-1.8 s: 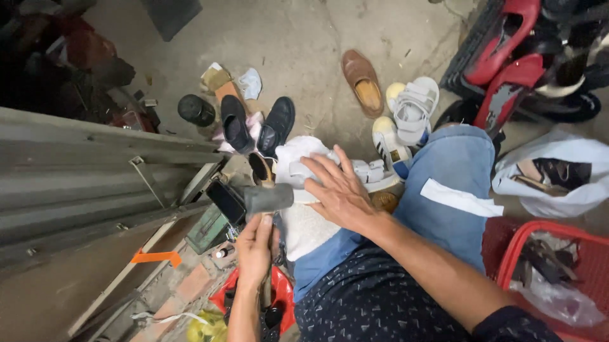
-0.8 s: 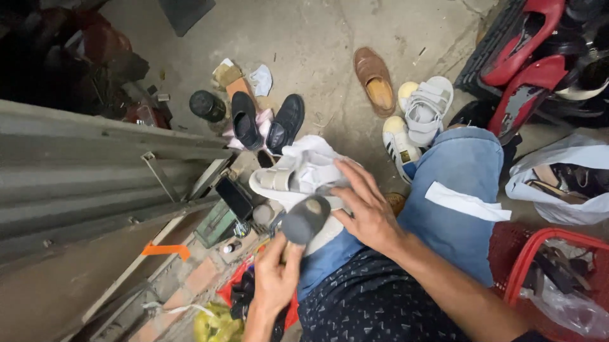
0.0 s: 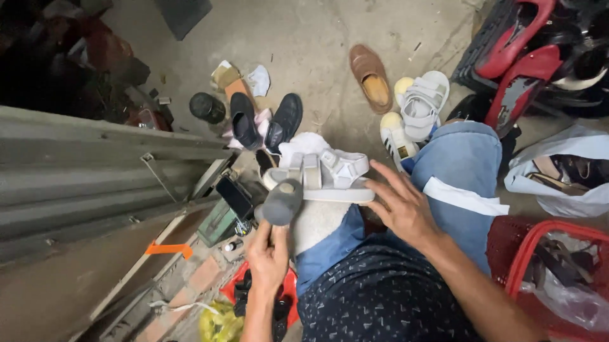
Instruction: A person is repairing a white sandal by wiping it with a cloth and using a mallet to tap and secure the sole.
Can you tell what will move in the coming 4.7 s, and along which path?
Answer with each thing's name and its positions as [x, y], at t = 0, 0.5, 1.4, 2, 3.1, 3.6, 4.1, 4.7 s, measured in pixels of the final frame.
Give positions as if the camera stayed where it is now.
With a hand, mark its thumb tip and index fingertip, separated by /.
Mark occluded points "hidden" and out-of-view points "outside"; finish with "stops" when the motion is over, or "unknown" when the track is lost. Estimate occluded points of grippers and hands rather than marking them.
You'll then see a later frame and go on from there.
white strap sandal: [320, 178] [322, 185] [342, 175] [339, 174] [315, 189] [338, 205] stops
rubber mallet with wooden handle: [282, 208] [285, 230] [253, 182] [264, 180] [257, 212] [245, 193] [287, 182] [278, 172]
left hand: [279, 227]/[283, 235] [286, 245]/[291, 250] [260, 206]/[264, 205] [269, 200]/[273, 198] [256, 228]/[269, 233] [251, 215]/[259, 226] [283, 198]/[288, 201] [277, 192]/[282, 205]
right hand: [367, 201]/[367, 183] [363, 181]/[353, 182] [382, 171]/[378, 159] [381, 154]/[372, 148] [294, 200]/[307, 145] [326, 217]/[316, 166] [329, 216]/[318, 171] [333, 216]/[317, 173]

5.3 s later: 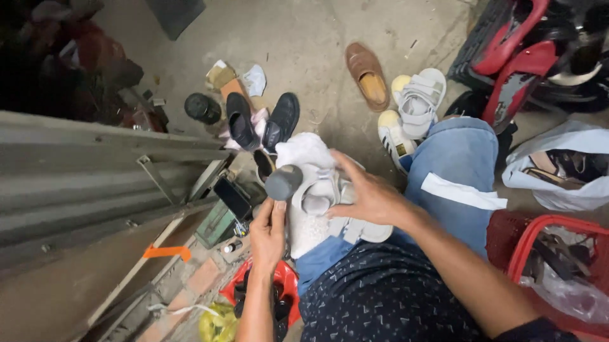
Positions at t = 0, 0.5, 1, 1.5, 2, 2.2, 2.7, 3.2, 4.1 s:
white strap sandal: [338, 204] [343, 206] [340, 205] [340, 204] [341, 203] [340, 204] [340, 207] [326, 201] [323, 202]
rubber mallet with wooden handle: [282, 188] [255, 199] [284, 183] [284, 189] [259, 196] [275, 195] [273, 194] [248, 199] [288, 211]
left hand: [280, 202]/[282, 189] [259, 215]/[272, 223] [278, 195]/[284, 191] [283, 200]/[285, 193] [267, 214]/[274, 225] [274, 210]/[281, 202] [274, 209]/[281, 204] [254, 217]/[265, 223] [287, 227]/[287, 242]
right hand: [326, 216]/[331, 150] [329, 213]/[331, 173] [327, 212]/[331, 175] [328, 210]/[332, 174] [330, 211]/[333, 173] [328, 210]/[333, 170] [343, 197]/[343, 175] [330, 200]/[331, 178] [325, 201]/[328, 183]

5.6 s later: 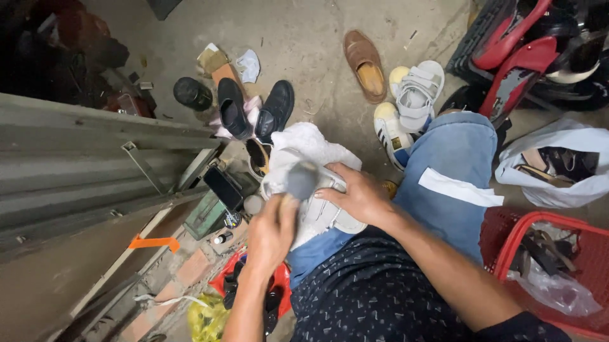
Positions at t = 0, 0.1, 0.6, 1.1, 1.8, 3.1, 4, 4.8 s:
white strap sandal: [319, 199] [319, 203] [314, 193] [316, 192] [316, 189] [308, 136] [318, 136] [320, 148]
rubber mallet with wooden handle: [300, 186] [304, 188] [274, 167] [253, 169] [238, 194] [276, 209] [287, 198] [276, 192]
left hand: [299, 205]/[298, 204] [298, 206]/[294, 208] [276, 182]/[274, 198] [257, 184]/[261, 187] [243, 213]/[259, 210] [275, 225]/[275, 240] [288, 213]/[289, 199] [277, 208]/[277, 227]
right hand: [317, 193]/[324, 167] [320, 191]/[325, 167] [319, 191]/[326, 168] [320, 193]/[325, 171] [324, 185]/[324, 172] [319, 156]/[346, 139] [327, 145]/[335, 123] [320, 164]/[322, 159]

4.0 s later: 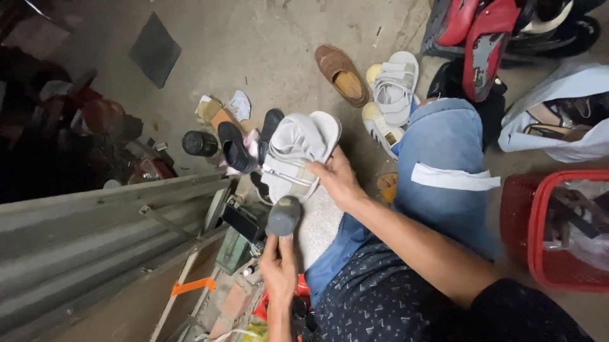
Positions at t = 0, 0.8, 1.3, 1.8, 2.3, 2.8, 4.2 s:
white strap sandal: [298, 157] [304, 167] [302, 162] [303, 182] [310, 185] [307, 190] [303, 199]
rubber mallet with wooden handle: [284, 221] [274, 218] [277, 216] [259, 224] [274, 219] [294, 213] [328, 233]
left hand: [286, 236]/[287, 221] [278, 233]/[283, 250] [281, 228]/[279, 214] [269, 241]/[277, 245] [280, 235]/[285, 236] [307, 239]/[286, 222] [249, 215]/[228, 228]
right hand: [307, 164]/[312, 140] [308, 182]/[310, 176] [336, 162]/[358, 119] [337, 183]/[334, 159] [335, 202]/[334, 174] [330, 241]/[325, 199] [323, 247]/[324, 218]

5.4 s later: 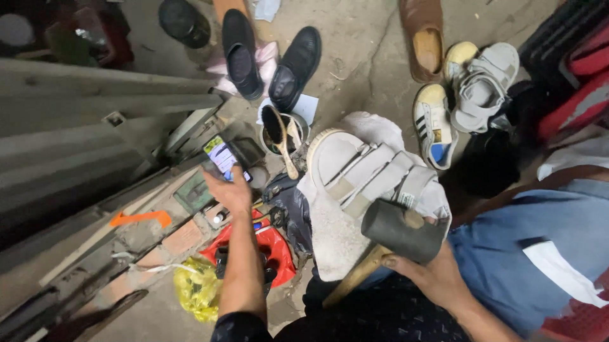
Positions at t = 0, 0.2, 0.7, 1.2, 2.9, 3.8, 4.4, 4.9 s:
white strap sandal: [377, 181] [369, 173] [372, 160] [358, 175] [365, 162] [384, 162] [377, 166] [376, 165]
rubber mallet with wooden handle: [393, 241] [389, 234] [394, 230] [392, 276] [341, 203] [348, 189] [322, 170] [348, 134]
left hand: [234, 166]/[199, 170] [263, 196]/[237, 185] [346, 250]/[340, 233] [394, 313]/[381, 278] [337, 225]/[335, 220] [353, 213]/[355, 208] [338, 190]/[345, 188] [347, 156]/[354, 156]
right hand: [387, 256]/[394, 216] [386, 251]/[379, 233] [394, 254]/[398, 233] [404, 285]/[404, 249] unknown

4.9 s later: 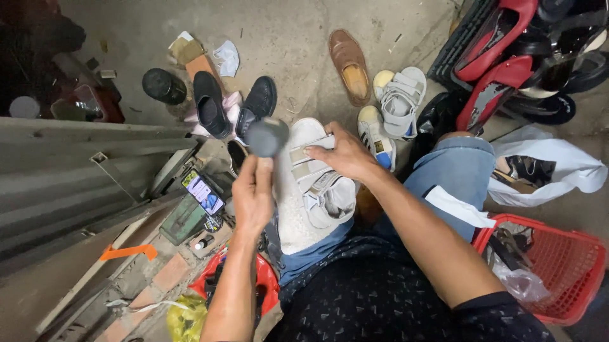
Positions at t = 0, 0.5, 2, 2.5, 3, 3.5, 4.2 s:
white strap sandal: [319, 173] [317, 174] [325, 156] [329, 143] [327, 143] [324, 145] [296, 147]
rubber mallet with wooden handle: [266, 143] [289, 136] [263, 183] [279, 172] [281, 171] [264, 206] [247, 211]
left hand: [267, 158]/[276, 159] [284, 151]/[286, 151] [263, 202]/[270, 205] [281, 190]/[285, 192] [282, 191]/[284, 181] [272, 221]/[272, 223] [257, 228]/[256, 216]
right hand: [308, 152]/[324, 136] [304, 152]/[322, 137] [318, 136]/[334, 123] [324, 124]/[342, 112] [312, 168]/[357, 103] [320, 173]/[351, 114] [312, 125]/[331, 102]

